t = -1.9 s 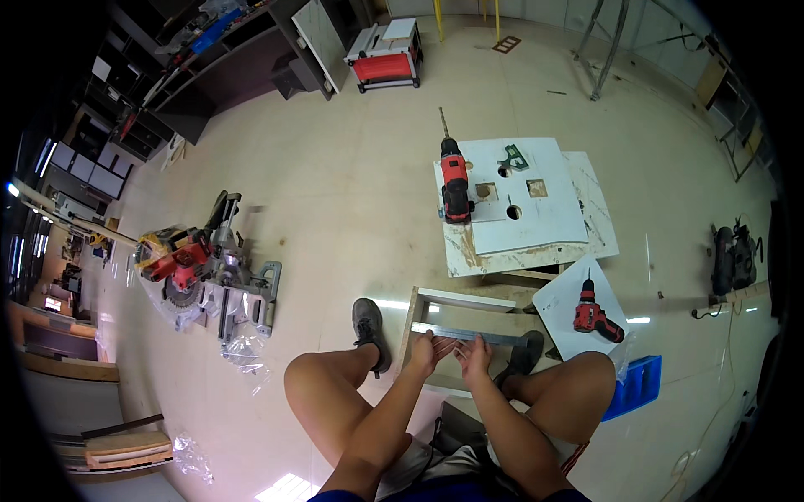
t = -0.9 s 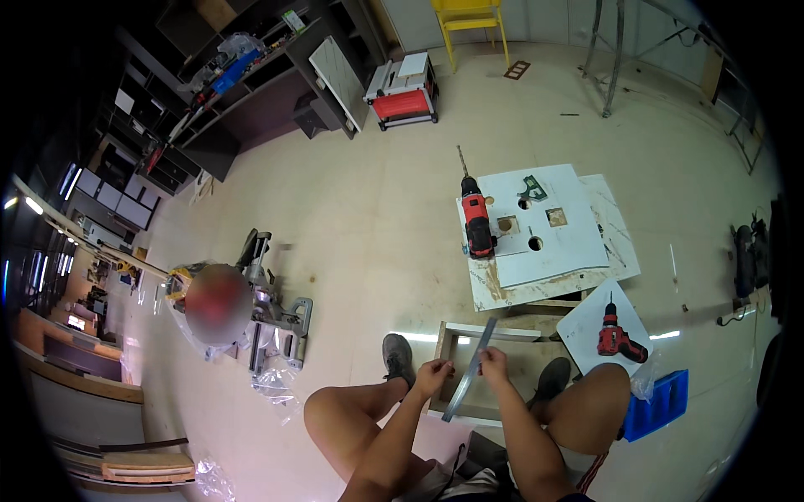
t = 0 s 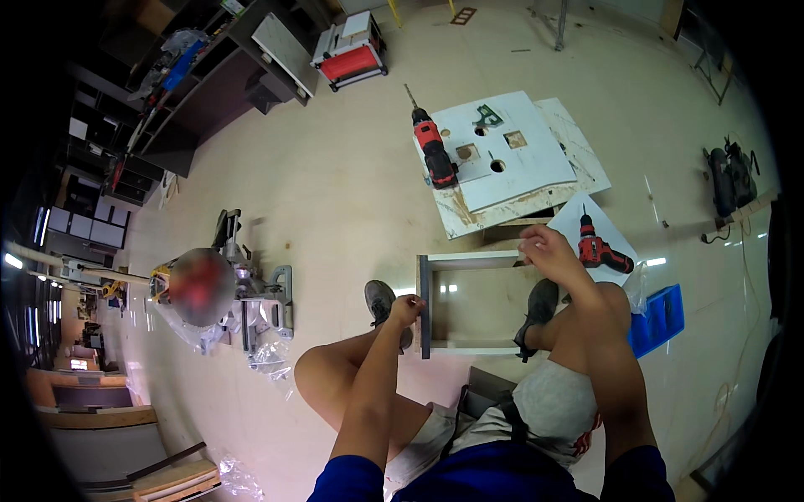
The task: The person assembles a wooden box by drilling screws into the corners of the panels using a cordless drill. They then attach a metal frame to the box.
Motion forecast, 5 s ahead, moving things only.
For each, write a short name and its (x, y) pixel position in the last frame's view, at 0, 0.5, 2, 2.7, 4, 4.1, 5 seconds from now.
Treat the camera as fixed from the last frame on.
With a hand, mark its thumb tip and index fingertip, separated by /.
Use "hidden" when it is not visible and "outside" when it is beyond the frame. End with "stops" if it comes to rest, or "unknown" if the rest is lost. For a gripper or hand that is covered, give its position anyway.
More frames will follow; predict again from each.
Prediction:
steel ruler: (425, 306) (424, 310) (424, 307) (423, 306) (446, 276) (440, 273) (445, 295)
left hand: (426, 302)/(422, 306) (422, 305)/(418, 309) (423, 301)/(417, 306) (424, 301)/(416, 307) (432, 276)/(434, 281) (430, 273)/(433, 277) (439, 291)/(438, 293)
right hand: (523, 246)/(520, 238) (487, 247)/(483, 239) (492, 251)/(489, 242) (495, 253)/(492, 244) (497, 270)/(506, 259) (492, 271)/(497, 264) (620, 351)/(636, 325)

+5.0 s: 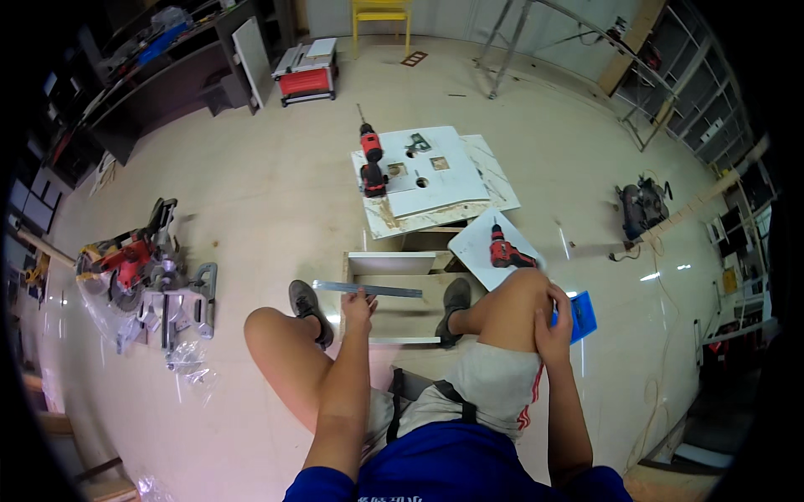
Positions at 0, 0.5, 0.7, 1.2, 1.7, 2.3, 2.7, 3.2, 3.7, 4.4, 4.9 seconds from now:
steel ruler: (367, 290) (372, 300) (374, 297) (364, 268) (389, 272) (389, 270) (388, 271) (390, 270) (322, 220) (379, 262) (388, 277)
left hand: (361, 285)/(360, 288) (366, 295)/(366, 299) (364, 291)/(364, 296) (351, 269)/(352, 272) (380, 272)/(382, 277) (381, 271)/(386, 275) (383, 271)/(387, 276) (381, 269)/(386, 274) (335, 222)/(334, 225) (383, 269)/(382, 264) (362, 272)/(368, 278)
right hand: (537, 312)/(548, 289) (512, 327)/(530, 301) (515, 320)/(530, 296) (511, 309)/(521, 287) (515, 306)/(523, 288) (519, 308)/(527, 292) (516, 306)/(526, 289) (518, 308)/(528, 290) (499, 295)/(503, 278) (414, 265)/(416, 270) (411, 273)/(409, 277)

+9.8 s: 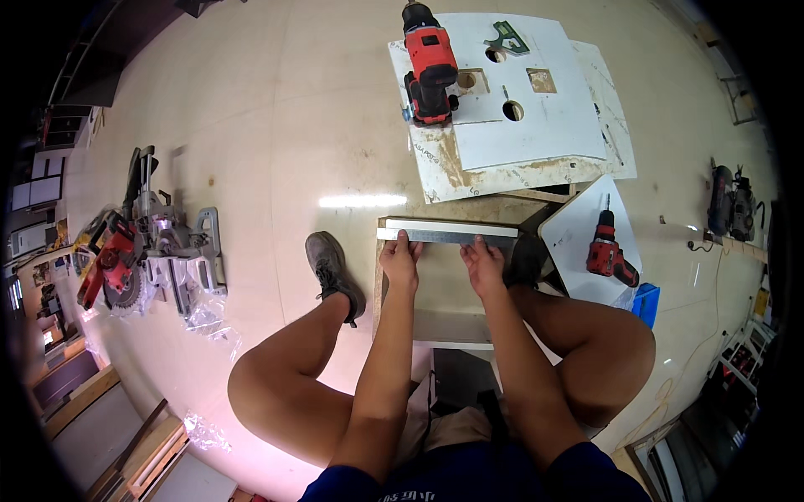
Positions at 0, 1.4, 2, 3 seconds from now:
steel ruler: (446, 237) (446, 238) (442, 238) (356, 294)
left hand: (400, 231)/(405, 234) (397, 232)/(404, 235) (396, 232)/(402, 237) (291, 260)/(312, 284)
right hand: (477, 236)/(475, 238) (474, 237)/(476, 242) (474, 237)/(472, 240) (405, 337)/(405, 307)

